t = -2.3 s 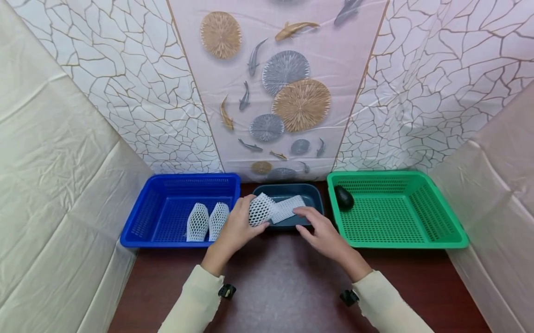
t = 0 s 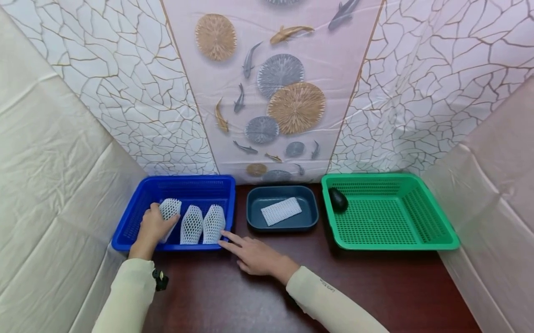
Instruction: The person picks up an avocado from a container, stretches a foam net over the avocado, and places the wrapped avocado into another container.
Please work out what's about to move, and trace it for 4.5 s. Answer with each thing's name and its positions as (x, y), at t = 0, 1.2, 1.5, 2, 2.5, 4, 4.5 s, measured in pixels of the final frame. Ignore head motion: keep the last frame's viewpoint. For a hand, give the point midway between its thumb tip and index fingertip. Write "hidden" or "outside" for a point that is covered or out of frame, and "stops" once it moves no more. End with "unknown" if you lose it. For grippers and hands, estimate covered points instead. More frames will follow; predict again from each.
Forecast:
avocado wrapped in white foam net: (170, 213) (174, 222) (174, 223) stops
left hand: (175, 209) (176, 216) (176, 216) (177, 211) (183, 203) (229, 204) (255, 215)
right hand: (235, 249) (235, 251) (235, 251) (235, 251) (243, 245) (328, 207) (345, 199)

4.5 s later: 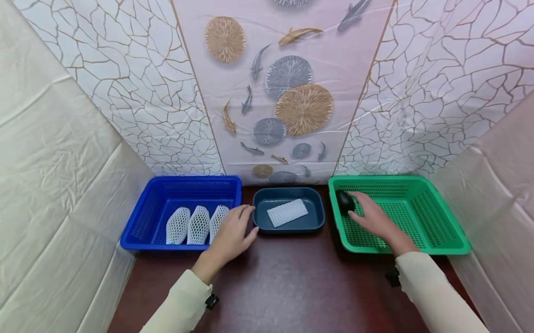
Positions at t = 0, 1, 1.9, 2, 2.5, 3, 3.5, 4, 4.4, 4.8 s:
left hand: (261, 216) (282, 232) stops

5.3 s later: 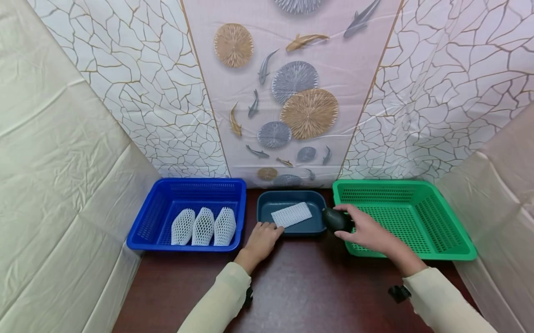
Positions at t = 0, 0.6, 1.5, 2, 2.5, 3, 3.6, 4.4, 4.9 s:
dark green avocado: (337, 220) (325, 247) (317, 267) (315, 272) (314, 274) (313, 275) (313, 276) (311, 285) (311, 285)
right hand: (339, 219) (325, 244) (319, 264) (318, 268) (317, 268) (316, 270) (313, 271) (310, 257) (304, 255)

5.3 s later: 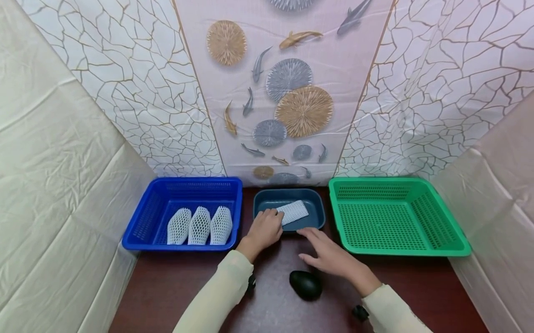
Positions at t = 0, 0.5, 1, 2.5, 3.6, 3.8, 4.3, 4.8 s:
white foam net sleeve: (290, 213) (291, 212) (292, 212) (296, 212) (300, 218) stops
left hand: (286, 220) (288, 210) (287, 213) (289, 208) (298, 212) stops
right hand: (302, 241) (305, 225) (304, 219) (318, 203) (319, 210) (319, 210) (316, 221) (316, 219)

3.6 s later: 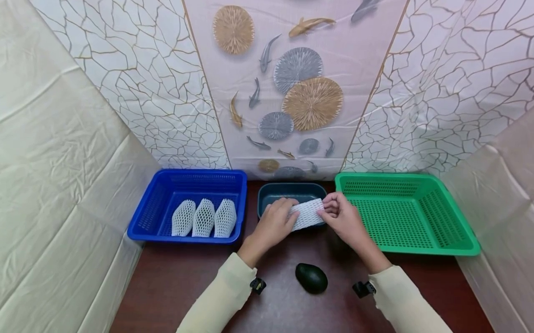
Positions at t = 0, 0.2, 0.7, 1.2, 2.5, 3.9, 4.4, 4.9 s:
white foam net sleeve: (305, 214) (305, 214) (305, 217) (305, 218) (302, 225) (300, 224) (302, 221) (306, 216)
right hand: (325, 206) (325, 206) (321, 217) (322, 216) (320, 224) (322, 228) (322, 223) (315, 219)

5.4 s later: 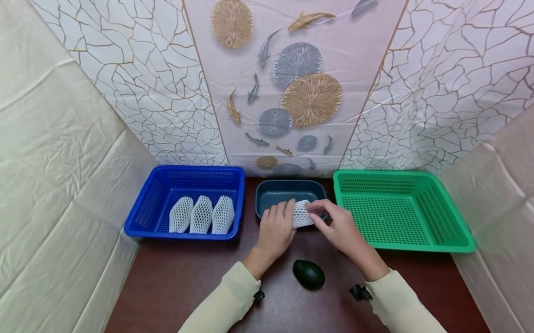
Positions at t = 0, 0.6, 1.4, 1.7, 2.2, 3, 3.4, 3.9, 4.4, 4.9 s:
white foam net sleeve: (301, 214) (291, 212) (289, 219) (286, 218) (285, 216) (287, 213) (291, 214) (297, 217) (300, 221) (299, 226)
dark green avocado: (309, 274) (309, 274) (309, 274) (310, 275) (312, 265) (325, 224) (322, 215) (319, 215) (313, 218) (309, 222)
left hand: (298, 207) (288, 208) (287, 214) (285, 215) (284, 214) (286, 210) (290, 210) (296, 212) (303, 215) (309, 220)
right hand: (313, 211) (321, 232) (311, 269) (311, 270) (315, 262) (333, 223) (330, 214) (322, 215) (316, 218) (311, 221)

